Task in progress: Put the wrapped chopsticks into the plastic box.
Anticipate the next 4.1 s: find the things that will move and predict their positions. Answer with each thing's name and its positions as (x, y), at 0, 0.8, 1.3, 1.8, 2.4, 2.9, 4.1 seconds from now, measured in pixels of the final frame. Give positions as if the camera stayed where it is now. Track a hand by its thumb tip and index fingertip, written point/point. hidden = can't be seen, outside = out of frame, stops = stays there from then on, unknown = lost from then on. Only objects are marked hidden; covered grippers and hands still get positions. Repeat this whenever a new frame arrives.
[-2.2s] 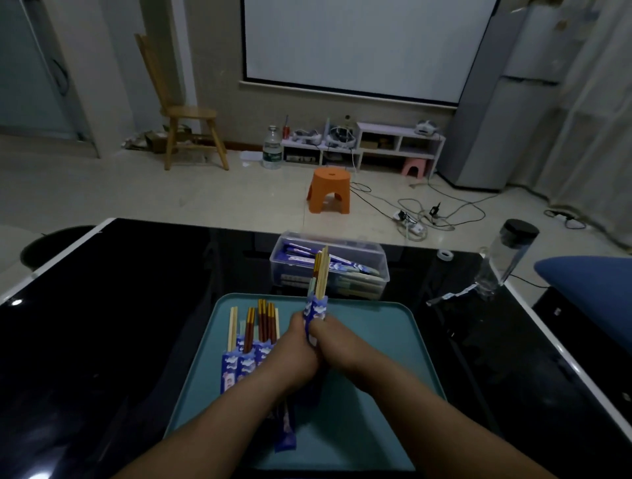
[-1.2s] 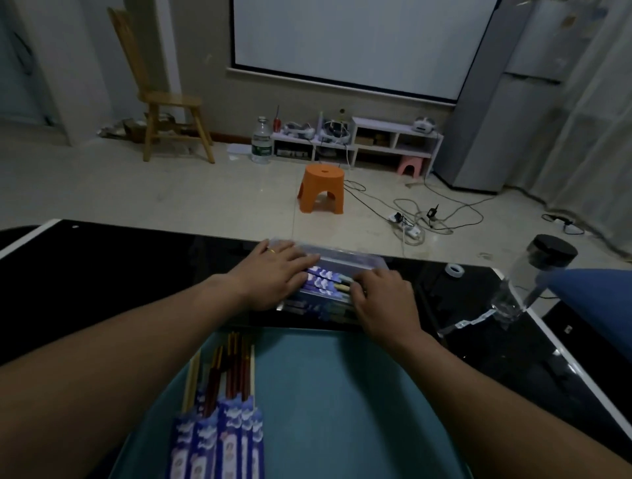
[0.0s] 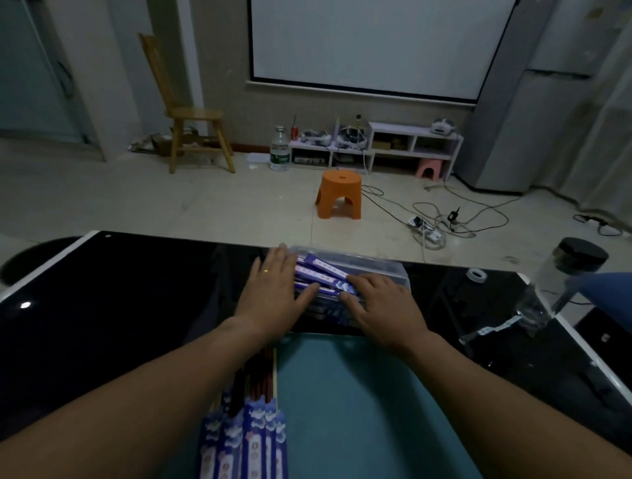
bundle of blue-wrapped chopsticks: (324, 277) (336, 275) (336, 280) (332, 283) (335, 284) (336, 291) (336, 291)
bundle of blue-wrapped chopsticks: (264, 420) (264, 420) (264, 420) (264, 420) (264, 420) (264, 420) (297, 352)
left hand: (316, 282)/(294, 249) (328, 281)/(314, 249) (329, 285)/(316, 259) (314, 283)/(316, 271) (329, 301)/(322, 268) (279, 306)/(272, 297) (299, 372)/(301, 364)
right hand: (344, 292)/(349, 274) (339, 297)/(344, 274) (340, 301)/(345, 273) (355, 314)/(341, 284) (347, 307)/(346, 270) (332, 326)/(343, 328) (287, 379)/(275, 370)

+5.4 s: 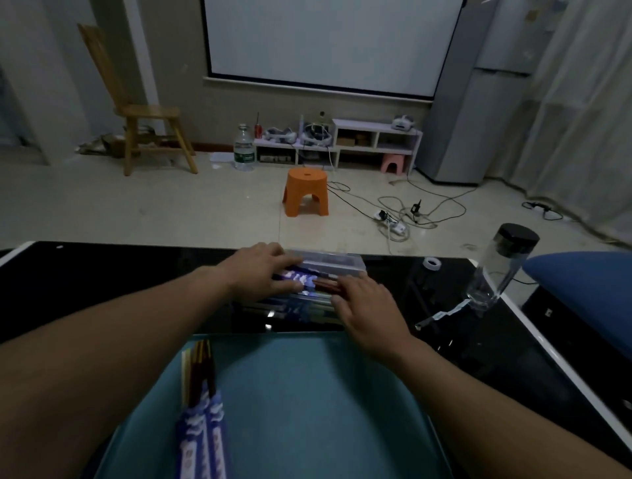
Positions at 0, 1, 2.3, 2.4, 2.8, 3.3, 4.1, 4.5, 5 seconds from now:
bundle of blue-wrapped chopsticks: (201, 420) (201, 420) (199, 328) (218, 340) (223, 301) (309, 271) (305, 277) (301, 279) (297, 275)
left hand: (303, 283)/(304, 256) (299, 304)/(292, 248) (230, 344)/(229, 320) (242, 360)/(241, 334) (239, 322)/(242, 313) (305, 274)/(307, 260) (295, 270)/(299, 249) (293, 275)/(295, 251) (293, 276)/(292, 250)
right hand: (334, 295)/(336, 280) (304, 309)/(320, 264) (203, 356)/(202, 336) (215, 381)/(209, 373) (237, 375)/(253, 347) (348, 263)/(353, 249) (313, 284)/(320, 272) (305, 278)/(314, 254) (301, 275)/(308, 250)

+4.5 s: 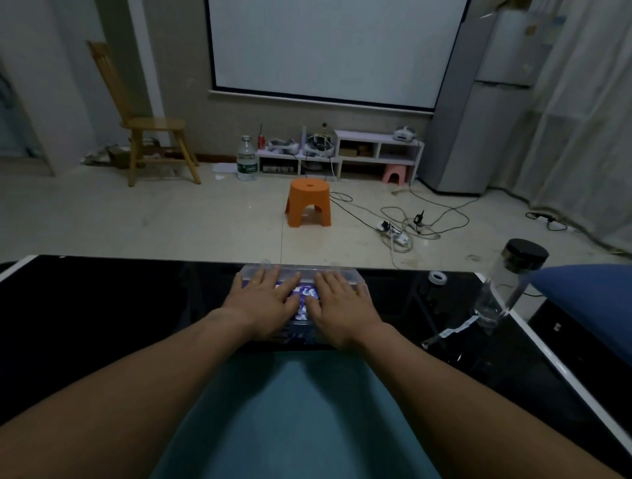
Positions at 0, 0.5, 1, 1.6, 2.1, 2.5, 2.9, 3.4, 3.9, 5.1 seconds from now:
bundle of blue-wrapped chopsticks: (305, 295) (301, 291) (286, 300) (302, 303) (302, 303) (302, 303) hidden hidden hidden hidden
clear plastic box with hinged lid: (301, 301) (301, 301) (301, 301) (301, 301) (302, 297) (300, 311) (297, 310) (298, 313) (295, 312) (297, 307)
left hand: (297, 291)/(299, 267) (296, 292)/(296, 266) (252, 280)/(249, 287) (249, 254)/(247, 275) (237, 225)/(249, 237) (249, 317)/(257, 277) (244, 306)/(260, 283) (248, 311)/(257, 286) (257, 309)/(253, 298) (285, 316)/(294, 278)
right hand: (309, 295)/(318, 269) (305, 291)/(312, 265) (302, 300)/(305, 274) (367, 266)/(369, 276) (375, 230)/(360, 241) (331, 300)/(342, 282) (333, 323)/(335, 294) (340, 321)/(333, 296) (336, 314)/(332, 303) (305, 324)/(305, 272)

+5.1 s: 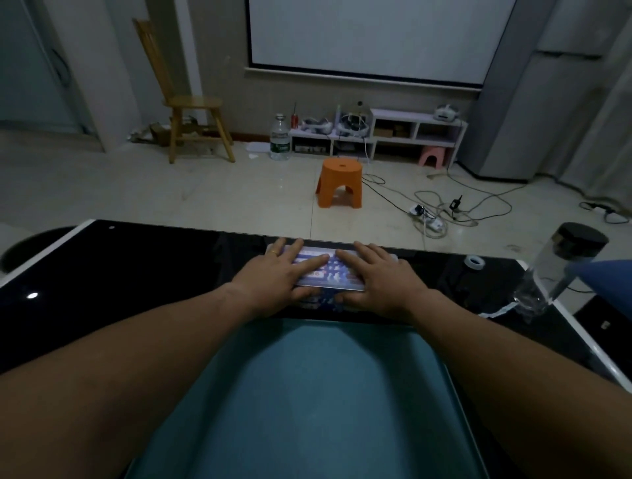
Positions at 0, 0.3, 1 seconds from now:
left hand: (318, 288)/(328, 251) (317, 285)/(322, 250) (334, 290)/(325, 252)
right hand: (337, 297)/(338, 246) (335, 295)/(339, 246) (330, 278)/(351, 224)

